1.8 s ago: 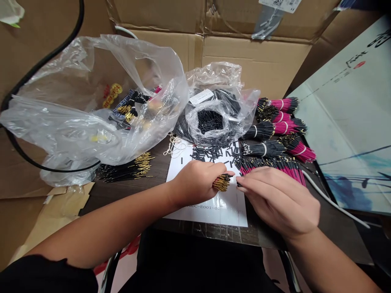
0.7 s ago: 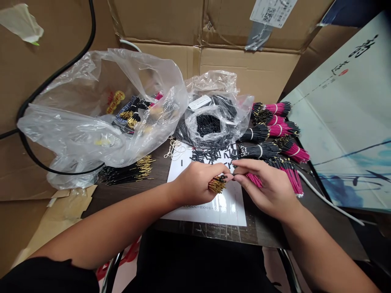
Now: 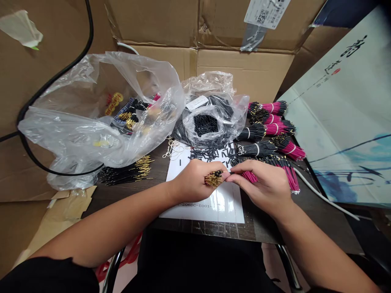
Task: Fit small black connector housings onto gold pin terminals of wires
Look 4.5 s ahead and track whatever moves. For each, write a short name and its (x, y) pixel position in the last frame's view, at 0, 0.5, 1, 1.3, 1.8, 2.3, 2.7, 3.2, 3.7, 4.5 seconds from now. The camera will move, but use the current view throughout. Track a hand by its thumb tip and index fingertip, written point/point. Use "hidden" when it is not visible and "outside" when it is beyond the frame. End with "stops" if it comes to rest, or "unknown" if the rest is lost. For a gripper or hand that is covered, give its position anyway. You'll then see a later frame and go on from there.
bundle of gold-pin wires: (213, 179) (211, 177) (219, 192) (219, 193) (219, 195) (219, 195) (219, 194) (217, 184) (214, 182) (202, 162)
small black connector housing: (230, 173) (228, 168) (228, 181) (230, 182) (230, 184) (229, 189) hidden hidden hidden hidden
left hand: (227, 178)/(226, 179) (226, 176)/(224, 178) (236, 206)/(226, 207) (236, 206)/(228, 212) (236, 207)/(228, 212) (235, 210)/(227, 217) (233, 206)/(226, 215) (220, 182)/(220, 180) (220, 174)/(225, 156) (217, 157)/(201, 171)
right hand: (230, 179)/(232, 174) (233, 172)/(230, 170) (235, 183)/(231, 183) (236, 184)/(234, 184) (237, 187)/(233, 187) (240, 190)/(232, 193) (238, 192)/(227, 189) (232, 192)/(223, 176) (222, 204)/(221, 175) (239, 160)/(237, 154)

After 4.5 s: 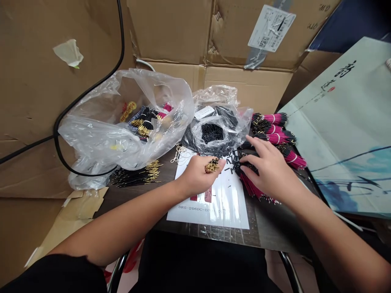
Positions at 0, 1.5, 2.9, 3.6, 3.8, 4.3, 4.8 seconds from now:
bundle of gold-pin wires: (211, 167) (204, 160) (218, 178) (217, 175) (216, 176) (218, 180) (217, 179)
left hand: (225, 163)/(210, 175) (221, 156)/(208, 171) (228, 177)/(226, 176) (225, 173)/(225, 172) (227, 172)/(228, 171) (231, 176)/(229, 177) (231, 177)/(229, 176)
right hand: (244, 166)/(242, 161) (227, 163)/(229, 164) (235, 177)/(230, 172) (244, 173)/(234, 165) (240, 174)/(234, 162) (236, 177)/(236, 173) (236, 174)/(233, 169)

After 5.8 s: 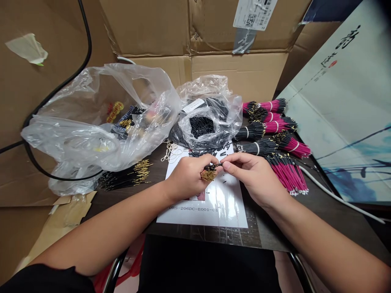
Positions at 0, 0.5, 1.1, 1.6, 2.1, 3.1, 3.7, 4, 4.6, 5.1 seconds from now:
bundle of gold-pin wires: (208, 173) (208, 175) (206, 175) (215, 181) stops
small black connector housing: (220, 164) (221, 165) (222, 165) (222, 172) (222, 172) (221, 173) stops
left hand: (220, 171)/(218, 166) (220, 172)/(218, 171) (223, 174)/(221, 170) (228, 182)/(222, 177) (228, 184)/(221, 179) (225, 178)/(218, 180) (223, 179)/(218, 181) (226, 180)/(219, 182) (226, 180)/(218, 183) (223, 180)/(216, 183)
right hand: (224, 166)/(222, 162) (226, 164)/(224, 164) (227, 166)/(226, 168) (228, 172)/(227, 173) (228, 172)/(226, 173) (229, 175)/(224, 175) (227, 173)/(224, 173) (228, 173)/(225, 173) (227, 173)/(225, 172) (227, 176)/(223, 173)

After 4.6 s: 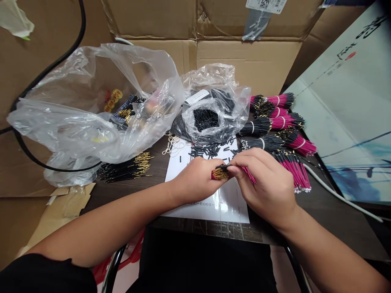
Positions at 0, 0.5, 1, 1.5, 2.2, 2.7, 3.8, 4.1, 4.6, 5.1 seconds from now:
bundle of gold-pin wires: (219, 173) (219, 173) (219, 173) (219, 175) (219, 176) (218, 177) (216, 177) (217, 179) (213, 183) (210, 186)
left hand: (230, 176)/(221, 179) (227, 175)/(219, 178) (220, 174)/(218, 175) (219, 175)/(218, 177) (220, 177)/(219, 180) (229, 183)/(219, 188) (224, 182)/(225, 182) (221, 183)/(226, 181) (232, 182)/(210, 188) (230, 187)/(214, 192)
right hand: (233, 168)/(231, 167) (233, 172)/(229, 168) (232, 174)/(227, 170) (232, 173)/(226, 171) (230, 176)/(222, 170) (232, 181)/(230, 172) (227, 186)/(221, 172) (226, 190)/(219, 176) (227, 150)/(222, 150) (218, 146)/(219, 146)

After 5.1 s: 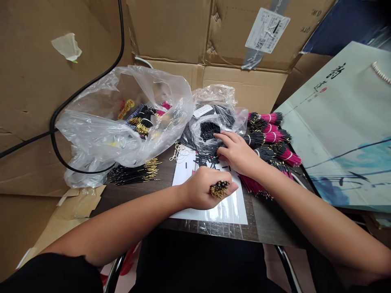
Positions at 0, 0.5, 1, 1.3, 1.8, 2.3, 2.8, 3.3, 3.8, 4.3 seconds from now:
bundle of gold-pin wires: (219, 189) (218, 187) (221, 180) (219, 177) stops
left hand: (236, 189)/(222, 194) (235, 184)/(224, 189) (232, 178)/(226, 179) (229, 175)/(226, 177) (229, 175)/(228, 173) (228, 176)/(228, 173) (219, 174)/(223, 171) (218, 176)/(223, 171) (213, 177)/(221, 171) (215, 177)/(223, 172)
right hand: (221, 155)/(221, 155) (231, 157)/(226, 158) (236, 171)/(230, 170) (233, 172)/(230, 170) (234, 172)/(232, 168) (236, 171)/(234, 169) (240, 178)/(239, 174) (237, 176)/(236, 174) stops

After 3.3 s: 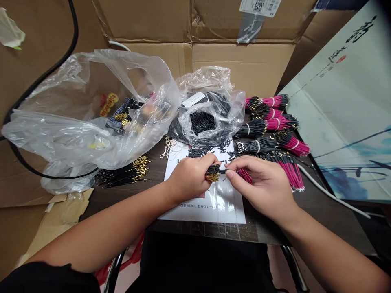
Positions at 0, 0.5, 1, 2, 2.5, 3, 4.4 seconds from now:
bundle of gold-pin wires: (212, 173) (213, 173) (213, 173) (213, 177) (213, 176) (215, 176) (201, 177)
left hand: (210, 173)/(216, 168) (206, 175)/(214, 167) (207, 175)/(216, 168) (214, 177)/(222, 173) (213, 176)/(222, 172) (212, 176)/(220, 171) (220, 178)/(223, 177)
right hand: (230, 175)/(228, 172) (231, 173)/(229, 173) (231, 172)/(229, 173) (232, 177)/(231, 177) (233, 178)/(232, 177) (232, 176)/(230, 176) (223, 165)/(224, 166)

